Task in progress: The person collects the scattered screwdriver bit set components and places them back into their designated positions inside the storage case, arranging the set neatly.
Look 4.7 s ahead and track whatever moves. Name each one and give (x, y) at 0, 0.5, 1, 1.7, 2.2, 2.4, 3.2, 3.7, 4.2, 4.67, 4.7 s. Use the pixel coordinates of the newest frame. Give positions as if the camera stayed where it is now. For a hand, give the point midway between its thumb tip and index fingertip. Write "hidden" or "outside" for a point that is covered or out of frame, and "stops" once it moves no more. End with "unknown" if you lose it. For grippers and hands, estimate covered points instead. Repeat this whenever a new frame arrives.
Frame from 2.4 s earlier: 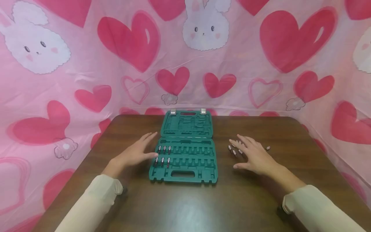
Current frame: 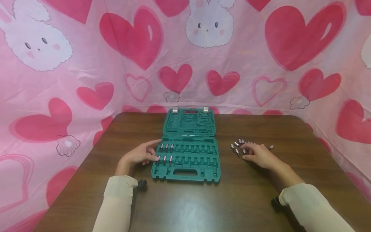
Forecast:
silver and black screwdriver bit socket: (245, 152) (247, 153) (243, 152) (227, 149) (213, 146) (209, 146) (192, 146) (184, 146) (181, 147) (178, 147) (178, 147)
right hand: (243, 154) (246, 155) (244, 153) (227, 150) (213, 147) (208, 146) (191, 147) (183, 147) (180, 148) (176, 147) (176, 147)

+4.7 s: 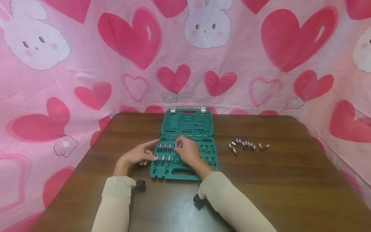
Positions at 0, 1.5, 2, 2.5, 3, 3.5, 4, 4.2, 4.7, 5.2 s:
right hand: (174, 147) (174, 145) (174, 146) (174, 149) (180, 147) (191, 147) (206, 142) (209, 143) (219, 145) (228, 147)

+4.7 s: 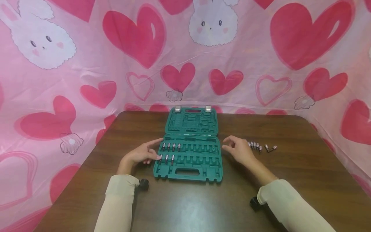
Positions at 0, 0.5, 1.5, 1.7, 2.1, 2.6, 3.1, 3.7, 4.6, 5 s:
silver and black screwdriver bit socket: hidden hidden (241, 151) (241, 151) (240, 151) (237, 150) (226, 146) (214, 144) (198, 148) (194, 150)
right hand: (224, 146) (233, 148) (240, 154) (241, 154) (242, 154) (238, 152) (226, 147) (213, 146) (197, 151) (193, 152)

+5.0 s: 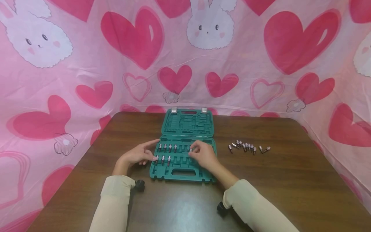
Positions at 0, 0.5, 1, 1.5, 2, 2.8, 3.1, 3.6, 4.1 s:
silver and black screwdriver bit socket: (191, 151) (187, 152) (182, 153) (177, 155) (175, 158) stops
right hand: (189, 153) (185, 155) (180, 155) (176, 157) (173, 158) (174, 158) (174, 157) (174, 157) (185, 150)

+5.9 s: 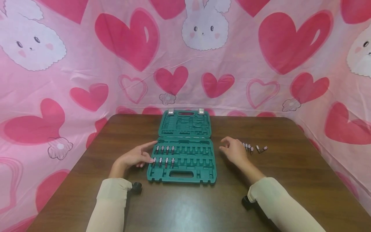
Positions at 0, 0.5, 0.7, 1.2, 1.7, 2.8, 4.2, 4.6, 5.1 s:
silver and black screwdriver bit socket: (228, 148) (228, 148) (228, 148) (229, 147) (228, 147) (213, 140) (190, 144) (185, 146) (181, 148)
right hand: (221, 146) (228, 146) (229, 147) (228, 148) (229, 149) (213, 141) (189, 145) (184, 147) (180, 149)

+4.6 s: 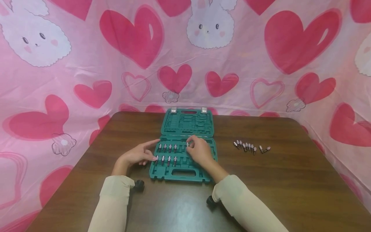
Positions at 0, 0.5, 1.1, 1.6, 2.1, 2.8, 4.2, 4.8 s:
silver and black screwdriver bit socket: (188, 145) (184, 146) (181, 147) stops
right hand: (187, 146) (183, 147) (180, 147) (179, 146) (180, 145) (185, 147) (237, 151) (253, 152)

